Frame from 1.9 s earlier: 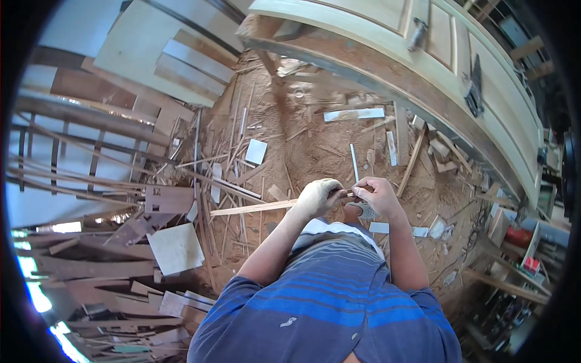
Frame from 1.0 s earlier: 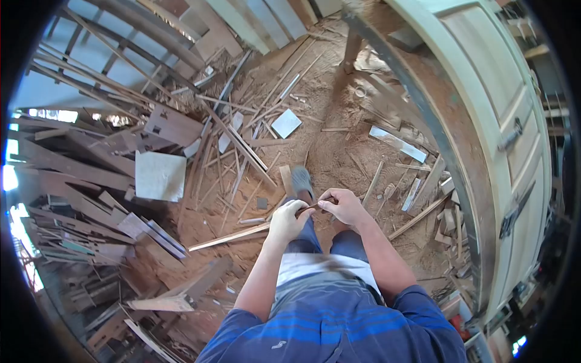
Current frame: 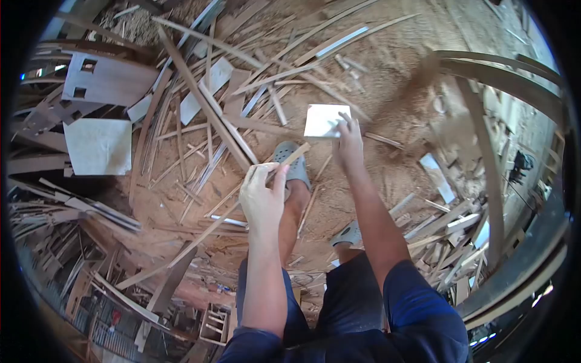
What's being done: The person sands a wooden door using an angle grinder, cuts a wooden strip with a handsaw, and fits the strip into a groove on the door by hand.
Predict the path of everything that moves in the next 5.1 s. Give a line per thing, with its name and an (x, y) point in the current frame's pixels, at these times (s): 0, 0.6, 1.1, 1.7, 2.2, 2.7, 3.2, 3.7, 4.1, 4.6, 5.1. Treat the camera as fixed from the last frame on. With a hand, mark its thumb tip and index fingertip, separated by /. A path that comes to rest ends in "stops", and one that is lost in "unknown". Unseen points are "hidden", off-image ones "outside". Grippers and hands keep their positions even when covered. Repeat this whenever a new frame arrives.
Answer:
small white square board: (327, 121) hidden (494, 327) (517, 300) stops
handsaw with dark handle: (493, 312) (493, 312) (493, 312) (493, 312) (493, 322) (498, 332) (502, 331) (500, 333) (499, 335) (499, 338) (510, 328)

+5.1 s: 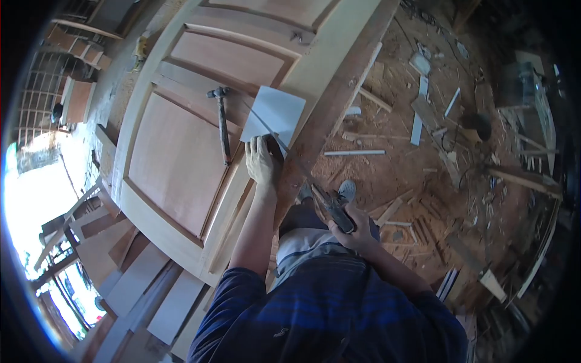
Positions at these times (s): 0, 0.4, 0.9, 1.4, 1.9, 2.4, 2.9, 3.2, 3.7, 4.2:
long thin wooden strip: (241, 201) (252, 193) (266, 196) (267, 196) (266, 197) (263, 196) (267, 199) stops
handsaw with dark handle: (298, 164) (291, 173) (289, 178) (289, 173) (293, 173) (293, 175) (291, 174) (290, 173) (287, 172) (284, 165)
left hand: (271, 140)/(270, 139) (275, 143)/(274, 135) (274, 144)/(272, 137) (276, 145)/(274, 138) (265, 147)/(265, 140) (263, 167)/(258, 160) (270, 155)/(266, 150) (269, 152)/(267, 146) (270, 144)/(268, 145) (271, 144)/(270, 146)
right hand: (333, 223)/(342, 215) (305, 235)/(318, 201) (305, 236)/(315, 204) (306, 229)/(315, 195) (309, 228)/(318, 196) (308, 229)/(318, 196) (306, 230)/(317, 197) (306, 231)/(316, 197) (301, 233)/(312, 199) (299, 225)/(312, 191)

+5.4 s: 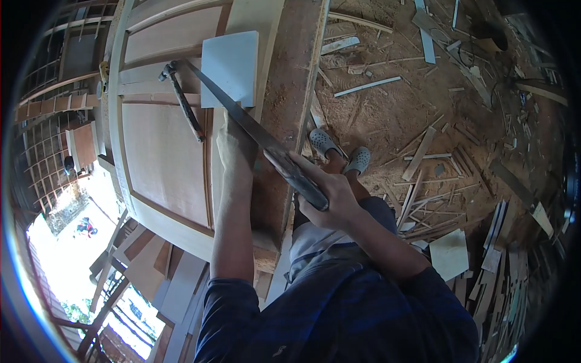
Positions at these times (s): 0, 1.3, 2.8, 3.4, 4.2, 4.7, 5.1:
handsaw with dark handle: (257, 132) (265, 142) (266, 138) (279, 151) (273, 143) (260, 133) (259, 134)
right hand: (304, 199)/(296, 150) (313, 201)/(302, 152) (318, 193)/(310, 151) (334, 204)/(324, 166) (330, 196)/(321, 158) (318, 187)/(305, 150) (318, 190)/(307, 148)

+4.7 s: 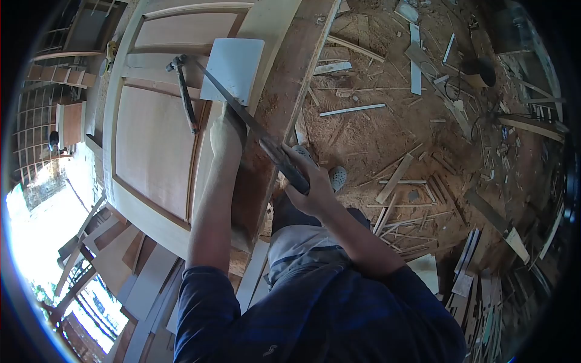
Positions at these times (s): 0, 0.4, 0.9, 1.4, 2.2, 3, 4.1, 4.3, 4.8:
long thin wooden strip: hidden hidden hidden hidden (179, 179) (163, 113) (159, 43) stops
small white square board: (232, 71) (232, 71) (232, 71) (232, 71) (232, 71) (232, 71) (233, 69) (236, 76) (181, 177)
handsaw with dark handle: (255, 127) (254, 127) (274, 149) (277, 154) (335, 37) outside stops
left hand: (240, 112)/(234, 102) (240, 113)/(234, 103) (238, 111)/(232, 104) (237, 111)/(234, 108) (207, 100)/(213, 106) (237, 2)/(238, 22) (237, 80)/(198, 64) (237, 94)/(199, 76) (184, 177)/(154, 187)
right hand: (296, 185)/(290, 151) (296, 187)/(291, 149) (316, 211)/(312, 178) (315, 214)/(314, 178) (377, 88)/(376, 51) outside (169, 39)/(169, 44) (173, 42)/(175, 43) (175, 43)/(178, 43)

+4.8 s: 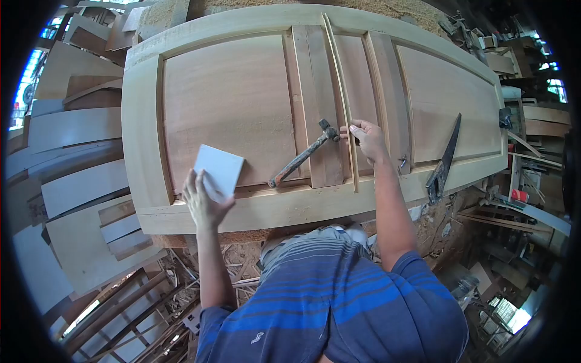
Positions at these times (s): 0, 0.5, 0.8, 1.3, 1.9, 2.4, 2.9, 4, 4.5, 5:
long thin wooden strip: (345, 102) (342, 96) (319, 93) (299, 95) stops
ball-peen hammer: (304, 154) (309, 152) (251, 147) (252, 153) stops
left hand: (230, 196)/(201, 169) (307, 163)/(305, 149) (256, 154)/(249, 147) (301, 166)/(300, 154) (302, 169)/(303, 154) (304, 173)/(303, 151) (304, 171)/(305, 149) (305, 167)/(303, 150) (306, 171)/(304, 144) (303, 160)/(299, 134)
right hand: (352, 126)/(350, 120) (347, 120)/(347, 119) (322, 113)/(323, 112) (305, 125)/(307, 124) (303, 126)/(307, 122) (304, 131)/(309, 128) (305, 142)/(313, 142) (303, 127)/(313, 128) stops

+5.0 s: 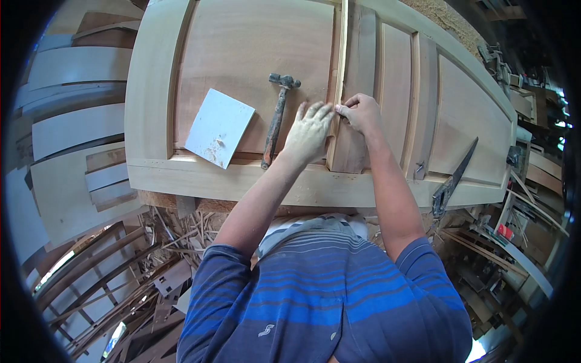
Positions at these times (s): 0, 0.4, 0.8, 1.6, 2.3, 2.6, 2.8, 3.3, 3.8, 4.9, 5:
left hand: (329, 139)/(331, 111) (332, 136)/(336, 100) stops
right hand: (337, 107)/(346, 109) (339, 108)/(347, 109) (341, 116)/(346, 113) (339, 126)/(344, 126) (333, 140)/(341, 140) (332, 139)/(341, 143) (334, 138)/(339, 141) (392, 138)/(393, 141) (354, 150)/(374, 123) (340, 34)/(352, 33) (340, 32)/(352, 30)

